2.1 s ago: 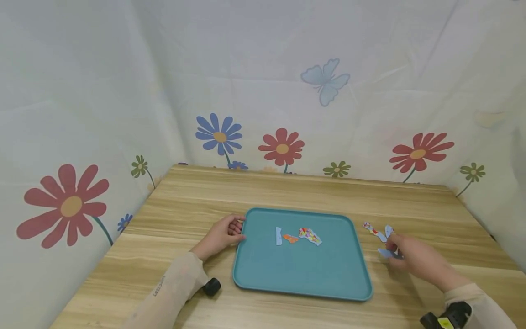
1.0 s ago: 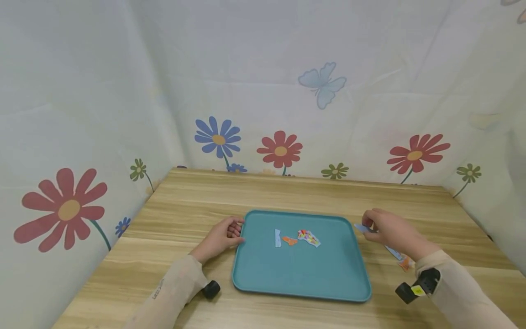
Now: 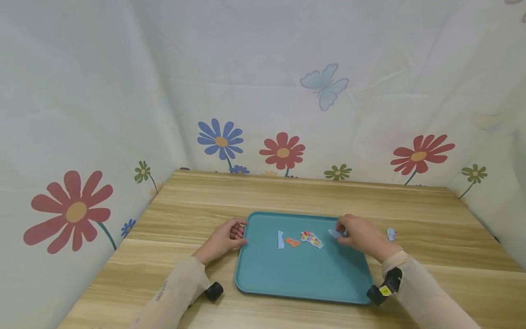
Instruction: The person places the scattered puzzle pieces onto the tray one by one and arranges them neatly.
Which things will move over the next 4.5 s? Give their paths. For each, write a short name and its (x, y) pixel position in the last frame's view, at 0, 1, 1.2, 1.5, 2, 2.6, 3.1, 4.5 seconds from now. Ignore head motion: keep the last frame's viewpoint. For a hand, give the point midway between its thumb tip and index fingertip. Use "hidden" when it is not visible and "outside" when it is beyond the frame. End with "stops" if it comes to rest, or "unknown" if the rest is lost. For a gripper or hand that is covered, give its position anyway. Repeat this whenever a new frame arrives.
plain light blue puzzle piece: (336, 234) (325, 239) (325, 239) (325, 240) (330, 242) stops
right hand: (331, 234) (321, 238) (320, 238) (320, 238) (323, 235) (341, 233) (362, 238) (400, 260)

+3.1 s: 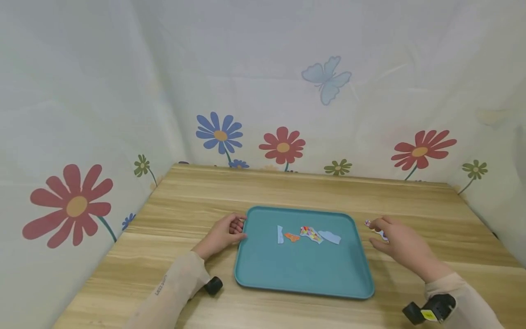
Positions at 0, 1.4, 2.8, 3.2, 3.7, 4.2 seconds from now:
right hand: (361, 234) (399, 256) stops

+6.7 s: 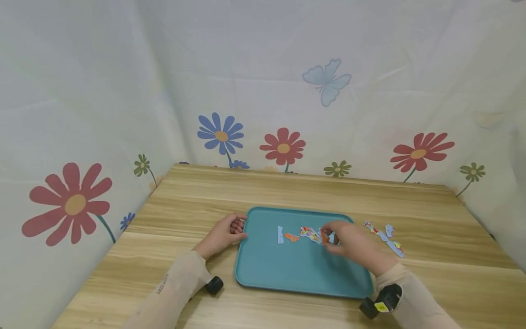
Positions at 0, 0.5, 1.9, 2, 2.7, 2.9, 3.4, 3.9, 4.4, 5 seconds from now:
orange wedge-shaped puzzle piece: (325, 238) (307, 243) (288, 258) stops
right hand: (317, 237) (303, 242) (283, 254) (282, 254) (289, 246) (295, 239) (320, 226) (345, 222) (361, 229) (379, 241)

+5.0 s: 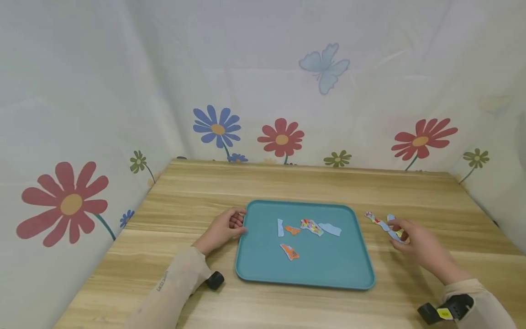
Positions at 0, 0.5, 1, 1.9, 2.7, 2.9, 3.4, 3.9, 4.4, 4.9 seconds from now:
blue puzzle piece with yellow patch: (396, 236) (396, 236) (395, 236) (395, 236) (398, 236) (398, 234) (388, 230) (373, 235) (355, 240) (336, 244)
right hand: (381, 231) (387, 234) (389, 236) (390, 236) (392, 235) (392, 233) (381, 231) (367, 233) (349, 238) (331, 242)

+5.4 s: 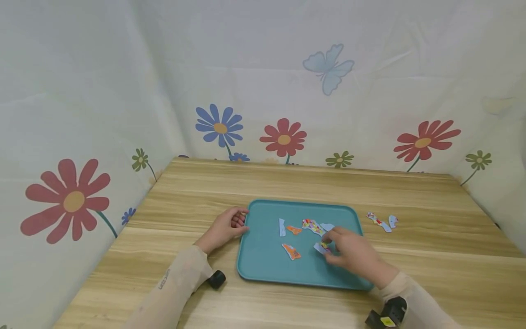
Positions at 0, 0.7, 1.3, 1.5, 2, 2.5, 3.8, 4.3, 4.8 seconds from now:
blue puzzle piece with yellow patch: (322, 249) (310, 256) stops
right hand: (318, 246) (306, 252) (305, 253) (305, 251) (318, 243) (345, 233) (387, 227) (387, 224) (384, 223)

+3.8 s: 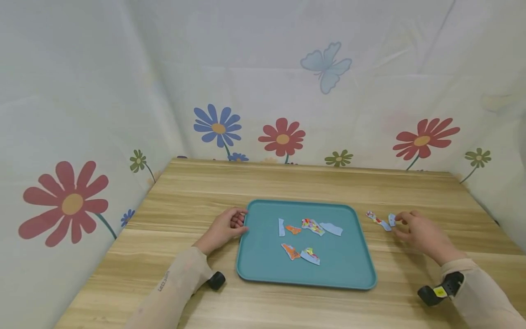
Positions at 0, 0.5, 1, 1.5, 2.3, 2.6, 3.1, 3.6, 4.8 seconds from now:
small curved blue puzzle piece: (392, 219) (393, 219) (392, 219) (392, 218) (394, 218) (395, 218) (394, 217) (386, 215) (350, 233)
right hand: (386, 226) (386, 222) (383, 221) (383, 220) (386, 221) (386, 221) (385, 220) (377, 218) (345, 233)

